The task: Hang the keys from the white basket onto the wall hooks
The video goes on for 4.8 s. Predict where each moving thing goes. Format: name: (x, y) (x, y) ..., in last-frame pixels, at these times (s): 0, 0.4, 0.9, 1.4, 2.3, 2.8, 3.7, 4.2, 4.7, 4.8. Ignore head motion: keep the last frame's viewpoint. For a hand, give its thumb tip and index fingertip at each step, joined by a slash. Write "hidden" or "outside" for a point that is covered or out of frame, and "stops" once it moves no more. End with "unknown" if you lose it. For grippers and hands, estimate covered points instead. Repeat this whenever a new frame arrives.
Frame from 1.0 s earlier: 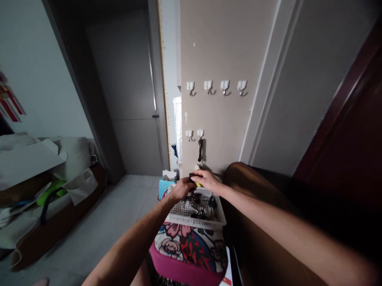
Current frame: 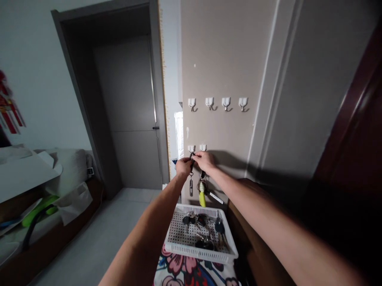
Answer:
bunch of silver keys with metal clip: (204, 242) (204, 242) (204, 242) (205, 240) (206, 235) (205, 230) (199, 227) (199, 224) (198, 220) (199, 219)
left hand: (192, 161)/(192, 159) (191, 162)/(190, 159) (188, 171)/(188, 168) (195, 231)/(198, 226) (200, 243)/(203, 233) (204, 229)/(205, 226) (196, 216)/(195, 221) (194, 217)/(196, 219) (191, 214)/(193, 215) (192, 215)/(193, 216)
right hand: (192, 157)/(191, 157) (192, 157)/(191, 157) (193, 161)/(193, 161) (213, 240)/(209, 240) (207, 231)/(203, 232) (204, 223)/(201, 220) (205, 229)/(197, 226) (201, 224)/(199, 222) (198, 230)/(200, 231) (199, 226)/(200, 229)

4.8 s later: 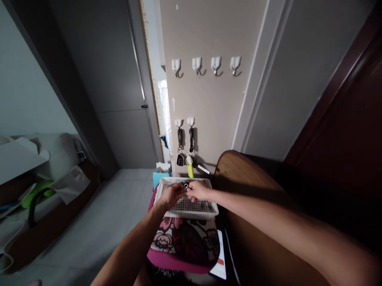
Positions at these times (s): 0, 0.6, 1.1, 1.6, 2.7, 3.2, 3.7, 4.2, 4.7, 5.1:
bunch of silver keys with metal clip: (186, 188) (188, 182) (190, 178) (183, 153) (178, 101) stops
black-headed keys with metal clip: (204, 194) (204, 194) (204, 194) (204, 194) (204, 194) (204, 194) (202, 195) (194, 185) (188, 182) (188, 176)
left hand: (181, 185)/(181, 186) (192, 174)/(193, 177) (193, 173)/(193, 175) (188, 146)/(187, 147) (177, 116)/(177, 106) (174, 187)/(178, 181) (176, 191)/(180, 190) (186, 184)/(190, 189) (186, 174)/(189, 175) (185, 171)/(187, 169)
right hand: (187, 194)/(188, 195) (188, 169)/(188, 171) (189, 162)/(189, 165) (185, 141)/(184, 144) unknown

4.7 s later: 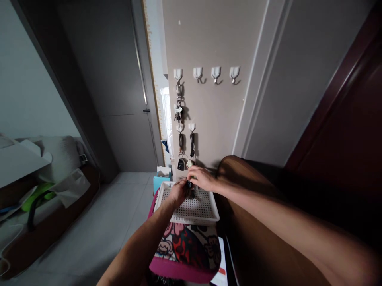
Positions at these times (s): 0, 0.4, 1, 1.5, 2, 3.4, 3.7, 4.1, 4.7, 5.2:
black-headed keys with metal clip: (189, 187) (189, 180) (192, 176) (195, 165) (198, 121) (197, 104) stops
small bunch of dark keys on rings: (180, 196) (180, 196) (180, 196) (180, 196) (180, 196) (180, 196) (185, 194) (186, 197) (190, 187) (193, 179)
left hand: (187, 179)/(189, 180) (186, 176)/(188, 174) (189, 171)/(188, 170) (191, 165)/(193, 157) (194, 132)/(196, 120) (182, 195)/(186, 189) (186, 199)/(189, 196) (186, 191)/(187, 189) (191, 177)/(188, 175) (192, 171)/(190, 170)
right hand: (191, 179)/(188, 182) (193, 174)/(189, 175) (192, 169)/(191, 170) (195, 155)/(194, 157) (196, 110)/(196, 110) (198, 192)/(195, 192) (200, 193)/(197, 195) (199, 195)/(196, 195) (193, 184)/(192, 187) (193, 174)/(194, 177)

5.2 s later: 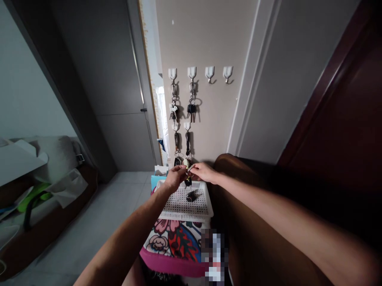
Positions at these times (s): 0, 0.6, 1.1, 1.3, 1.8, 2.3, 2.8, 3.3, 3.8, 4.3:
small bunch of dark keys on rings: (188, 177) (186, 169) (191, 164) (197, 151) (210, 100) (207, 95) (209, 100) stops
keys with round black fob: (192, 195) (192, 195) (192, 195) (192, 195) (192, 195) (192, 195) (192, 195) (192, 195) (194, 195) (192, 175)
left hand: (187, 170)/(185, 168) (185, 163)/(182, 160) (184, 157)/(182, 154) (188, 146)/(184, 143) (196, 119)/(194, 115) (198, 120)/(196, 116) (189, 168)/(189, 163) (187, 198)/(192, 194) (193, 196)/(196, 191) (197, 172)/(194, 167)
right hand: (189, 172)/(189, 175) (189, 173)/(186, 168) (194, 157)/(194, 158) (196, 142)/(196, 143) (208, 89)/(210, 88) (209, 84)/(210, 83) (200, 139)/(197, 137) (198, 190)/(194, 188) (202, 194)/(198, 193) (198, 173)/(196, 174)

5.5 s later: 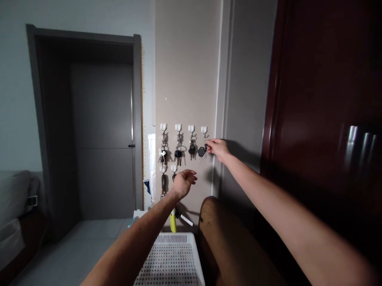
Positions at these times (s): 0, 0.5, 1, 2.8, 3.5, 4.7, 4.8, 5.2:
black strap keychain with yellow-green charm: (174, 213) (174, 213) (174, 213) (174, 213) (174, 213) (166, 218) (164, 245) (168, 262)
car key fob with braided strap: (164, 188) (164, 188) (164, 188) (164, 188) (164, 188) (161, 211) (157, 248) (157, 259)
bunch of silver keys with metal clip: (163, 150) (163, 150) (163, 150) (163, 125) (171, 122) (159, 258) hidden hidden
black-headed keys with metal clip: (178, 150) (178, 150) (178, 150) (178, 150) (181, 127) hidden hidden hidden
small bunch of dark keys on rings: (192, 148) (192, 148) (192, 148) (192, 148) (187, 127) hidden hidden hidden
keys with round black fob: (203, 150) (201, 145) (203, 147) (200, 131) (191, 127) hidden hidden hidden
left hand: (194, 178)/(196, 175) (191, 179)/(193, 176) (173, 237)/(176, 231) (164, 127)/(165, 125) (180, 127)/(185, 125) (161, 203)/(164, 202) (161, 233)/(166, 232) (156, 256)/(159, 247)
right hand: (206, 143)/(206, 143) (204, 137)/(203, 138) (195, 194)/(192, 195) (200, 133)/(198, 137) (190, 127)/(185, 133) (166, 209)/(167, 210) (169, 240)/(171, 240) (186, 255)/(180, 252)

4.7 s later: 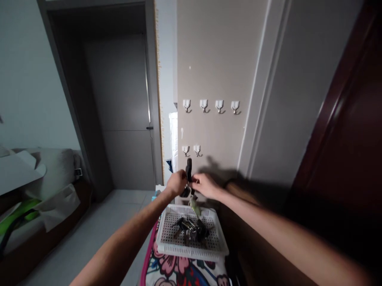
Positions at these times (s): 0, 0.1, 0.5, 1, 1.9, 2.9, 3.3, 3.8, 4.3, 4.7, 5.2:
black strap keychain with yellow-green charm: (192, 195) (190, 217) (194, 230) (194, 230) (196, 218) (201, 202) (209, 200) (200, 192) (196, 179) (196, 183) (195, 183)
car key fob with braided strap: (186, 188) (184, 219) (183, 227) (180, 224) hidden hidden hidden hidden hidden hidden hidden
left hand: (185, 181)/(188, 181) (186, 206)/(190, 206) (182, 224)/(184, 217) (173, 217)/(170, 207) (197, 219)/(198, 218) (205, 187)/(206, 190) (212, 180)/(214, 185) (201, 170)/(201, 173) (193, 158)/(194, 161) (193, 165)/(194, 166) (186, 223)/(187, 214)
right hand: (191, 187)/(191, 188) (195, 214)/(195, 213) (211, 227)/(204, 224) (204, 232)/(193, 224) (193, 202)/(194, 209) (203, 177)/(205, 182) (207, 174)/(210, 177) (206, 167)/(206, 166) (199, 156)/(202, 158) (195, 158)/(198, 162) (200, 219)/(199, 220)

